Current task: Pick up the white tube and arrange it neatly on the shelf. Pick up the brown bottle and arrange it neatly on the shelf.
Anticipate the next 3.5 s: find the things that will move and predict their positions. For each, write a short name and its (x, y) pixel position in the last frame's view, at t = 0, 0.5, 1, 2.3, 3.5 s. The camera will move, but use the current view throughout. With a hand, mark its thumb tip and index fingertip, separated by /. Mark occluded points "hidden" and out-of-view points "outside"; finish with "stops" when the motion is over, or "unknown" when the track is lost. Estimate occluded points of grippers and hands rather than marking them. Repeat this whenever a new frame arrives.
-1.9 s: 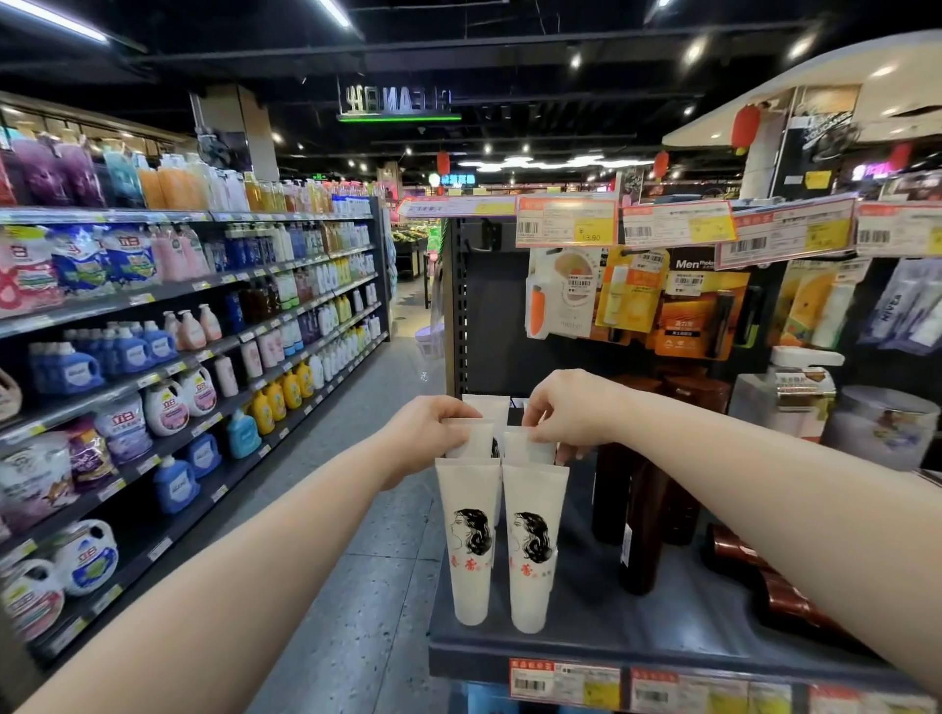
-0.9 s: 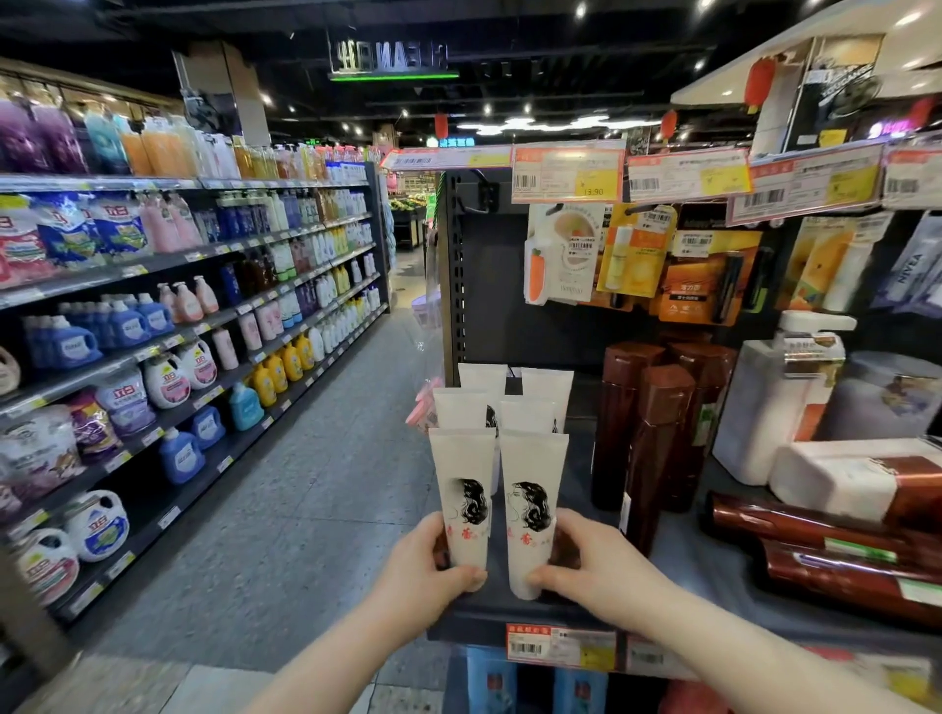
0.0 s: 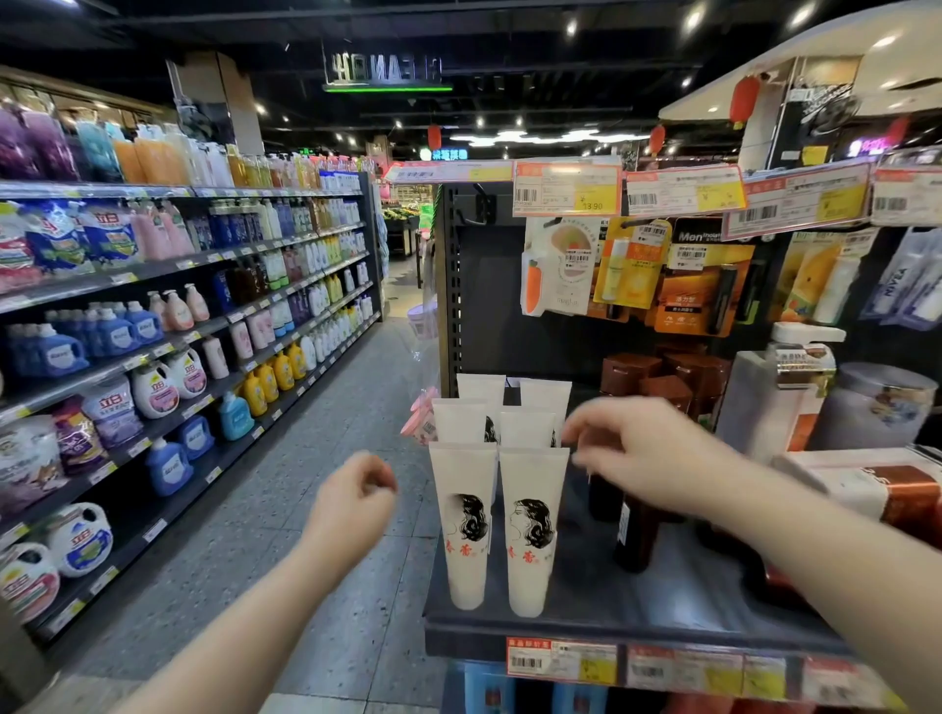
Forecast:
white tube with black portrait: (527, 428) (527, 428) (527, 428) (523, 431) (537, 468)
white tube with black portrait: (546, 397) (543, 399) (537, 398) (532, 428) (532, 428)
left hand: (381, 495)/(402, 485) (491, 380)/(488, 355) (470, 384)/(477, 381) (460, 430)/(462, 407) (500, 339)/(513, 349)
right hand: (572, 454)/(551, 444) (539, 391)/(538, 369) (542, 395)/(537, 386) (524, 431)/(517, 410) (759, 483)/(742, 472)

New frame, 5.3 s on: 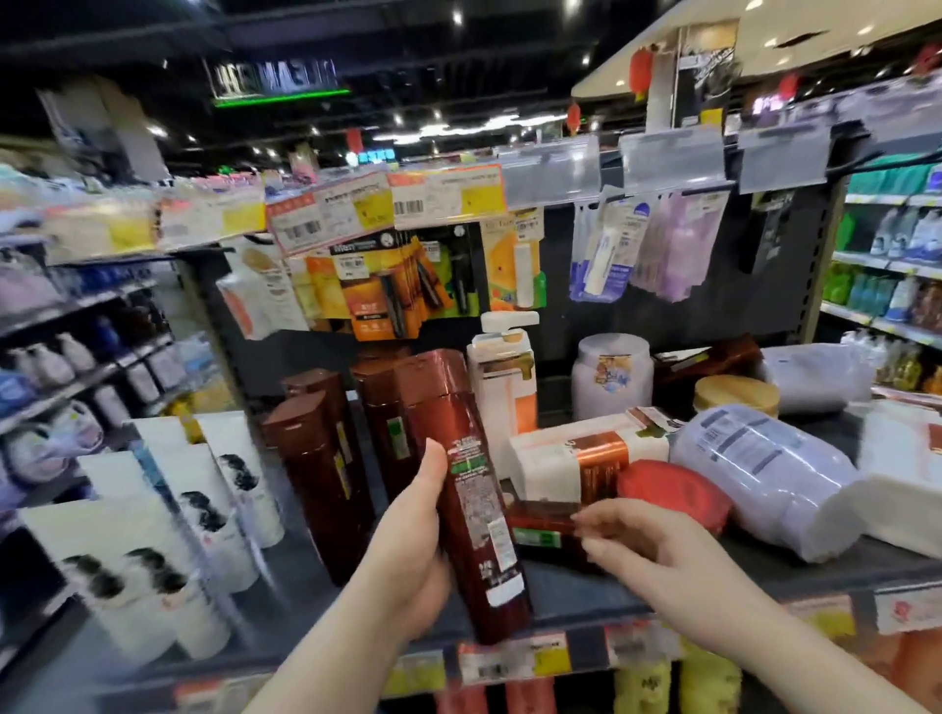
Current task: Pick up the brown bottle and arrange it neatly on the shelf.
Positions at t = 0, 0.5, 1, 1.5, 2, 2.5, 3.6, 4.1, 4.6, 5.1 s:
brown bottle with yellow sticker: (321, 489) (321, 489) (321, 489) (322, 467) (319, 489) (325, 487) (326, 484) (314, 487) stops
brown bottle with green sticker: (468, 498) (411, 533) (442, 509) (398, 484) (398, 475) (395, 472) (383, 478) stops
brown bottle with green sticker: (548, 531) (548, 531) (548, 531) (548, 531) (548, 531) (548, 531) (548, 531) (556, 531) (545, 535) (525, 447)
left hand: (445, 442)/(496, 453) (415, 460)/(484, 466) (383, 513)/(397, 485) (375, 496)/(302, 466) (344, 515)/(315, 480) (352, 536)/(321, 487) (352, 536)/(298, 481) (522, 541)/(525, 502) (548, 551)/(548, 484) (514, 426)/(529, 412)
right hand: (580, 547)/(567, 525) (376, 620)/(410, 468) (425, 541)/(439, 470) (386, 514)/(405, 447) (388, 506)/(422, 447) (382, 508)/(410, 446) (387, 516)/(410, 452) (583, 460)/(579, 456) (624, 550)/(618, 546) (609, 502)/(607, 489)

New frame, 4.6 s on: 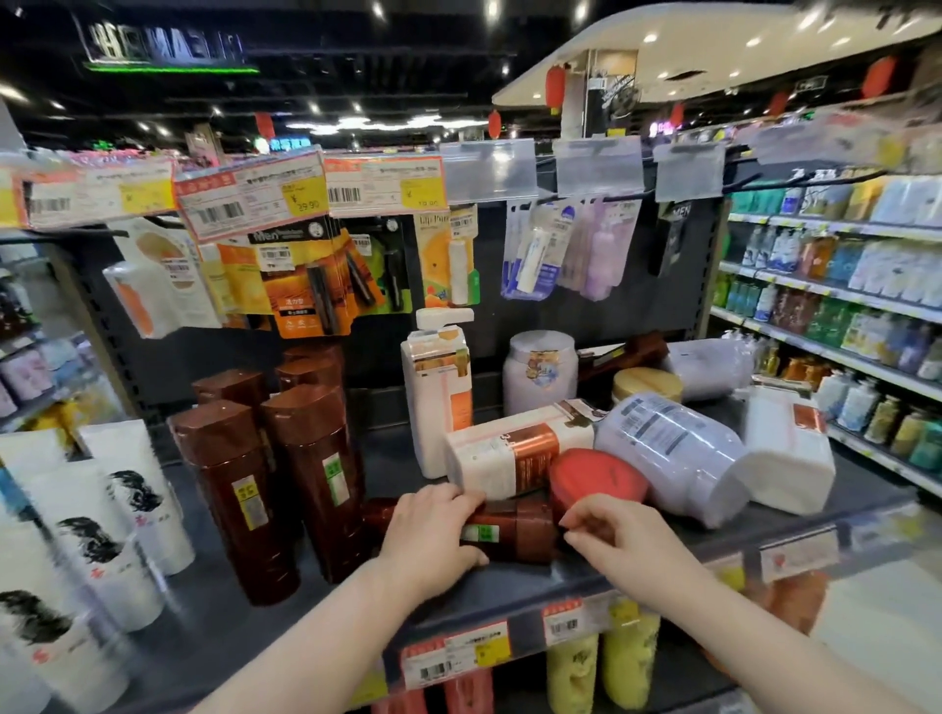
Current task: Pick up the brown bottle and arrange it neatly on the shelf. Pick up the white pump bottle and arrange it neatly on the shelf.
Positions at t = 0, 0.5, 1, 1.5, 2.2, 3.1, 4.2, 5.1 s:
brown bottle with green sticker: (483, 529) (458, 442) (446, 486) (412, 526) (302, 531) (315, 522) stops
left hand: (490, 544)/(488, 478) (458, 421)/(471, 407) (417, 429)/(494, 432) (413, 468)/(462, 454) (238, 579)/(216, 538) (306, 586)/(298, 536) (411, 627)/(406, 643) (679, 544)/(639, 493)
right hand: (563, 534)/(558, 530) (549, 490)/(546, 478) (472, 535)/(482, 471) (431, 571)/(428, 491) (306, 565)/(322, 500) (323, 588)/(336, 524) (449, 591)/(440, 585) (883, 650)/(896, 650)

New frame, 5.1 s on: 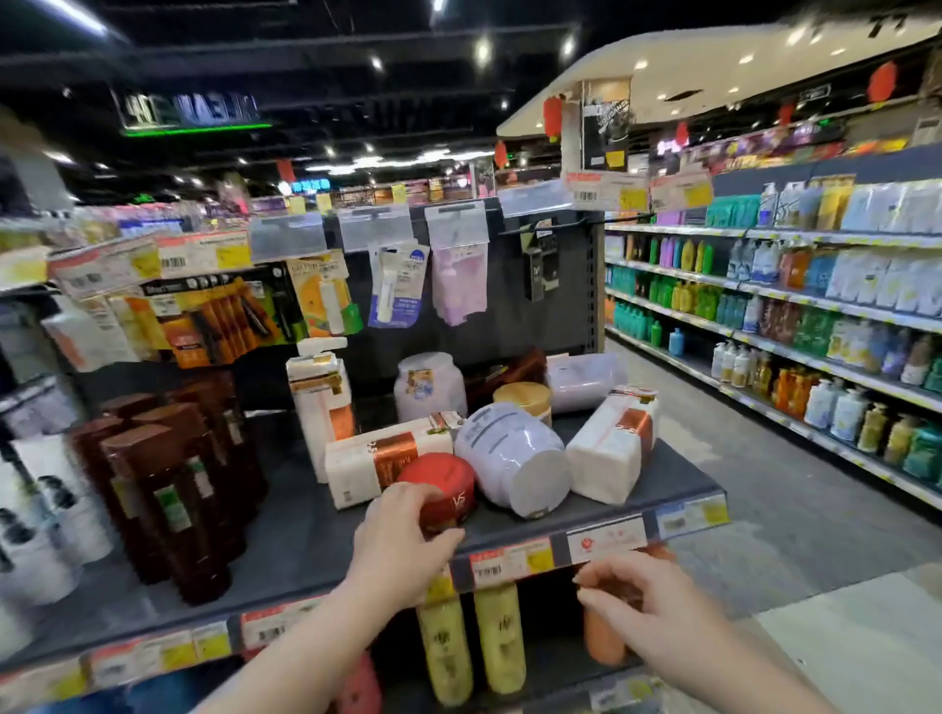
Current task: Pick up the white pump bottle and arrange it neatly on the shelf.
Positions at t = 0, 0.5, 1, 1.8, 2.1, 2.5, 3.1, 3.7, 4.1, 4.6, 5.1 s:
white pump bottle with copper label: (390, 456) (409, 444) (399, 454) (387, 430) (357, 445) (338, 458) (322, 457) (322, 453) (322, 450) (320, 452) (310, 447)
white pump bottle with copper label: (322, 405) (322, 405) (322, 405) (322, 405) (322, 405) (322, 405) (322, 405) (325, 379) (329, 377) (324, 376) (337, 397)
left hand: (460, 524)/(442, 484) (427, 442)/(410, 414) (436, 456)/(413, 425) (409, 410)/(386, 390) (358, 417)/(344, 397) (308, 425)/(318, 411) (336, 456)/(305, 430) (359, 475)/(301, 443) (356, 468)/(292, 444) (356, 474)/(292, 447) (384, 434)/(361, 407)
right hand: (571, 598)/(566, 594) (524, 469)/(516, 469) (444, 426)/(451, 411) (420, 391)/(424, 349) (373, 427)/(367, 380) (350, 428)/(335, 397) (328, 454)/(331, 403) (327, 403)/(347, 370) (326, 404)/(346, 377) (335, 410)/(342, 392) (414, 399)/(415, 396)

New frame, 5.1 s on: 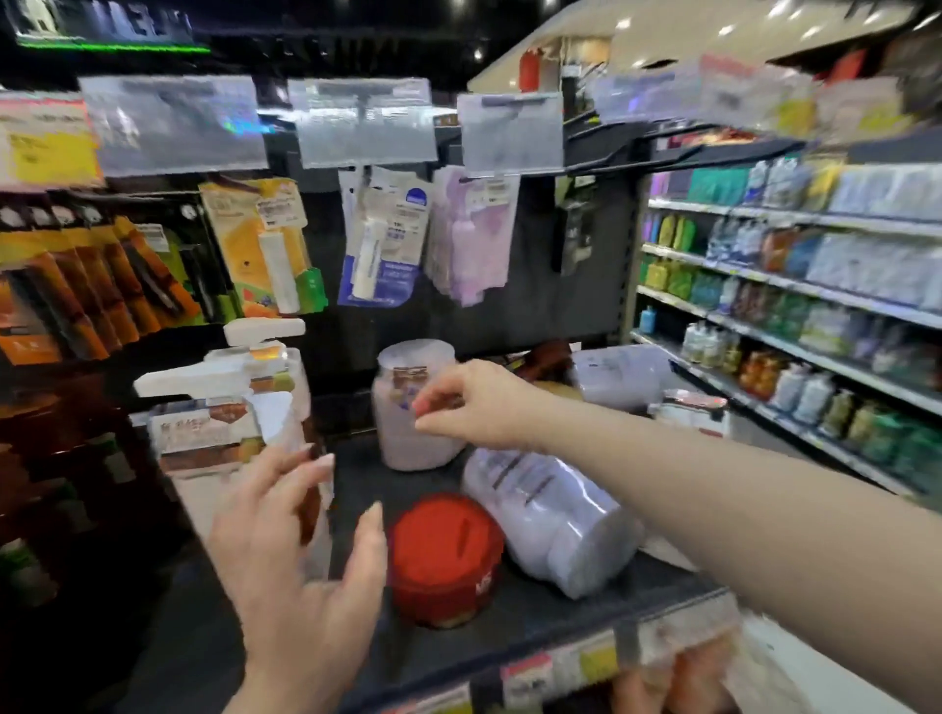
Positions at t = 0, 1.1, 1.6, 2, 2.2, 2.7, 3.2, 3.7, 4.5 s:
white pump bottle with copper label: (235, 464) (235, 464) (235, 464) (235, 464) (235, 464) (235, 464) (235, 464) (235, 464) (261, 416)
white pump bottle with copper label: (689, 420) (690, 474) (806, 399) (754, 420) (602, 454) (250, 556) (236, 567) (253, 561) (255, 570)
left hand: (376, 502)/(333, 452) (747, 494)/(679, 420) (921, 468)/(774, 357) (815, 457)/(805, 383) (698, 507)/(630, 416) (298, 653)/(220, 559) (283, 639)/(192, 573) (314, 654)/(226, 588) (308, 650)/(211, 583)
right hand: (414, 420)/(413, 412) (717, 435)/(720, 450) (808, 395)/(803, 360) (815, 389)/(735, 335) (646, 450)/(563, 372) (214, 626)/(260, 434) (206, 663)/(266, 456) (256, 667)/(285, 530) (294, 518)/(321, 431)

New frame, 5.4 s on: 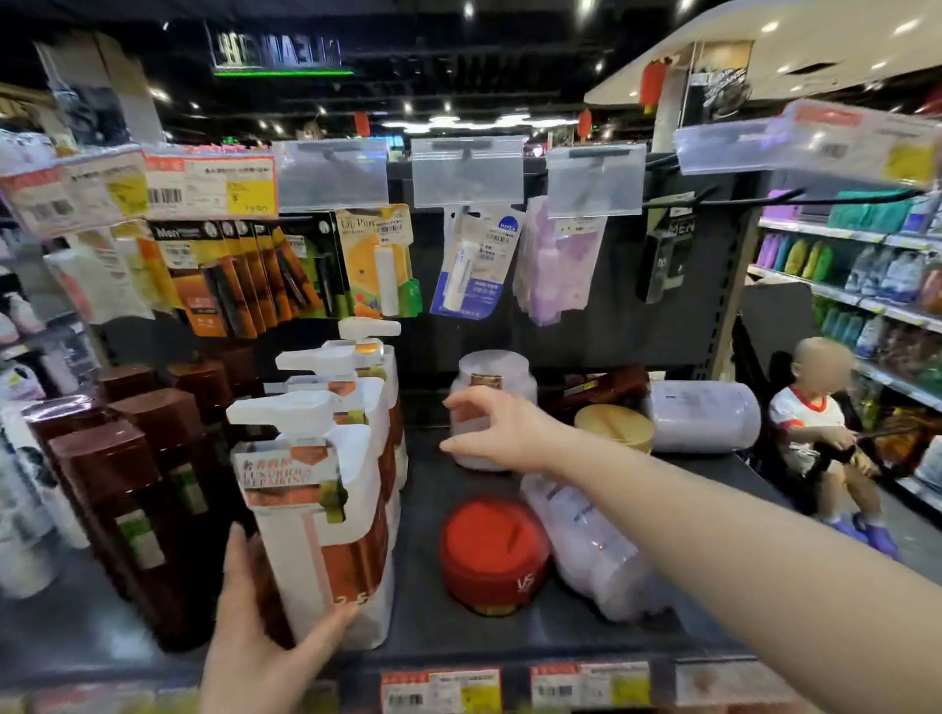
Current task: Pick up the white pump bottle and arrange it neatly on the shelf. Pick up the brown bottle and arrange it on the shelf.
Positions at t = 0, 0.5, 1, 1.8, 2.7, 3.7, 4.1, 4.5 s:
brown bottle with yellow sticker: (601, 389) (601, 389) (602, 387) (735, 368) (480, 647) outside (24, 532) (43, 544)
left hand: (366, 644)/(261, 522) (653, 597)/(592, 471) (695, 551)/(644, 466) (625, 361)/(612, 371) outside/(357, 713) outside (80, 593)/(50, 551) (100, 613)/(59, 576)
right hand: (439, 444)/(446, 401) (648, 456)/(639, 438) (609, 395)/(632, 355) (857, 343)/(809, 308) (581, 670)/(450, 581) outside outside outside

